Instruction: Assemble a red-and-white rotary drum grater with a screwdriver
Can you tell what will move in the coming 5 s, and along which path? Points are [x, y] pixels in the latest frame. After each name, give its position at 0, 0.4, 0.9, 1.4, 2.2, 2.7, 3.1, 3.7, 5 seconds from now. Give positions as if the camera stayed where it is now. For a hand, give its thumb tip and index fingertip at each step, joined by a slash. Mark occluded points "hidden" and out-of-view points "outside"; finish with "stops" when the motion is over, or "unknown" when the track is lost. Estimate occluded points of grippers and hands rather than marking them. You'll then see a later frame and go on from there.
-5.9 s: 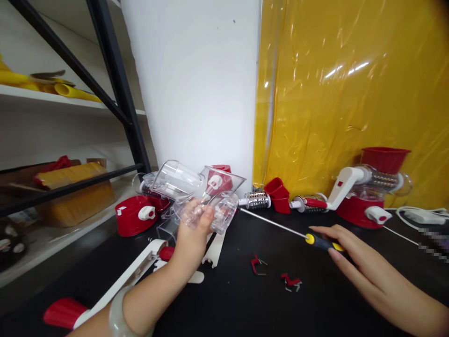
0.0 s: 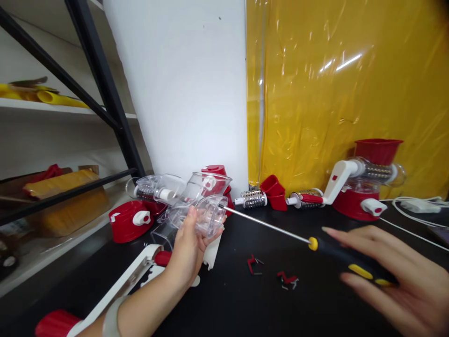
clear plastic grater housing: [201, 205] [194, 202] [196, 205] [194, 203] [196, 203] [189, 197] [186, 196] [187, 196] [193, 200]
black-and-yellow screwdriver: hidden [296, 240] [292, 251] [289, 252] [291, 248] [288, 244] [297, 246] [293, 245] [298, 252]
left hand: [196, 203]/[207, 205] [197, 210]/[197, 206] [210, 228]/[195, 209] [207, 224]/[195, 203] [207, 223]/[200, 210] [200, 214]/[192, 204] [197, 211]/[190, 203] [196, 209]/[189, 203] [203, 213]/[193, 205]

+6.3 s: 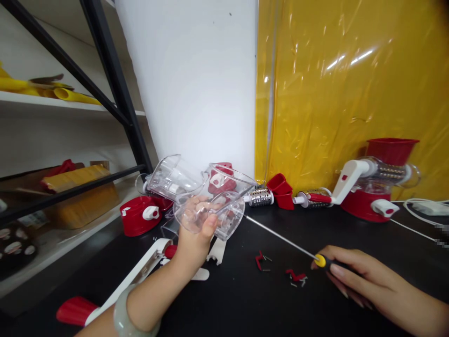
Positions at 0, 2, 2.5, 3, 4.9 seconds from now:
black-and-yellow screwdriver: [311, 256] [308, 244] [308, 243] [310, 248] [316, 251]
right hand: [327, 268]/[315, 267] [327, 265]/[315, 247] [324, 264]/[315, 247] [321, 265]/[316, 254] [329, 264]/[320, 248]

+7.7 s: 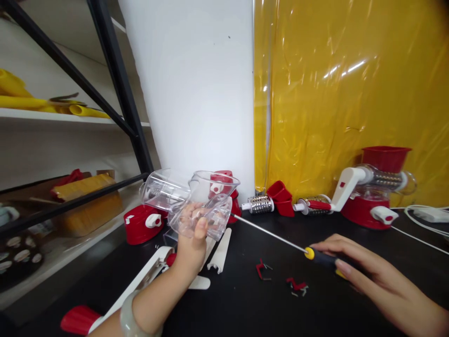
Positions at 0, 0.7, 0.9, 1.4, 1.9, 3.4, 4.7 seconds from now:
clear plastic grater housing: hidden [195, 204] [197, 206] [197, 206] hidden [201, 210] [253, 204]
black-and-yellow screwdriver: [302, 250] [306, 243] [306, 240] [312, 242] [318, 238] [312, 233] [319, 217]
right hand: [331, 264]/[315, 249] [330, 259]/[322, 241] [334, 250]/[326, 242] [344, 237]/[328, 242] [361, 218]/[333, 221] [337, 243]/[327, 225] [345, 227]/[341, 225]

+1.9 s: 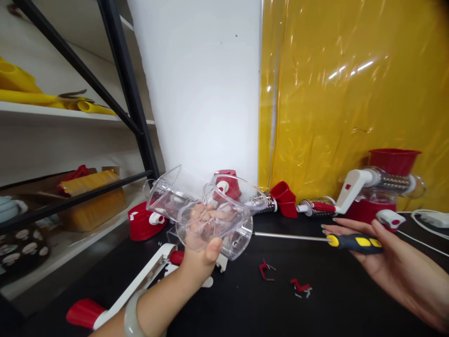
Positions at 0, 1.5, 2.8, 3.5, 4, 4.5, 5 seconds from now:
clear plastic grater housing: hidden [206, 208] [262, 204] [257, 210] [257, 210] [251, 205] [257, 209]
black-and-yellow screwdriver: [324, 240] [318, 235] [324, 219] [315, 238] [317, 243] [329, 248] [329, 248]
right hand: [369, 220]/[340, 223] [343, 245]/[333, 226] [351, 230]/[346, 227] [344, 248]/[340, 242] [327, 252]/[320, 243] [284, 274]/[281, 268] [273, 264]/[269, 259]

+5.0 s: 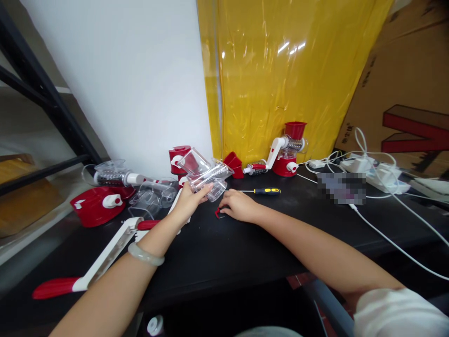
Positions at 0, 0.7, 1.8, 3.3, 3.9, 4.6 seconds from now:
clear plastic grater housing: [205, 174] [208, 178] [206, 183] [209, 185] stops
black-and-yellow screwdriver: [254, 191] [254, 191] [254, 191] [248, 191] [266, 179] [256, 175]
small metal screw: hidden hidden [230, 195] [210, 184] [205, 181] [211, 186]
left hand: [213, 185]/[209, 182] [217, 189]/[209, 184] [215, 195]/[196, 187] [209, 187]/[209, 188] [205, 183]/[204, 186] [207, 187]/[207, 191]
right hand: [222, 211]/[220, 209] [220, 210]/[223, 213] [231, 196]/[233, 196] [242, 187]/[243, 186] [274, 182]/[272, 181] [268, 176]/[263, 171]

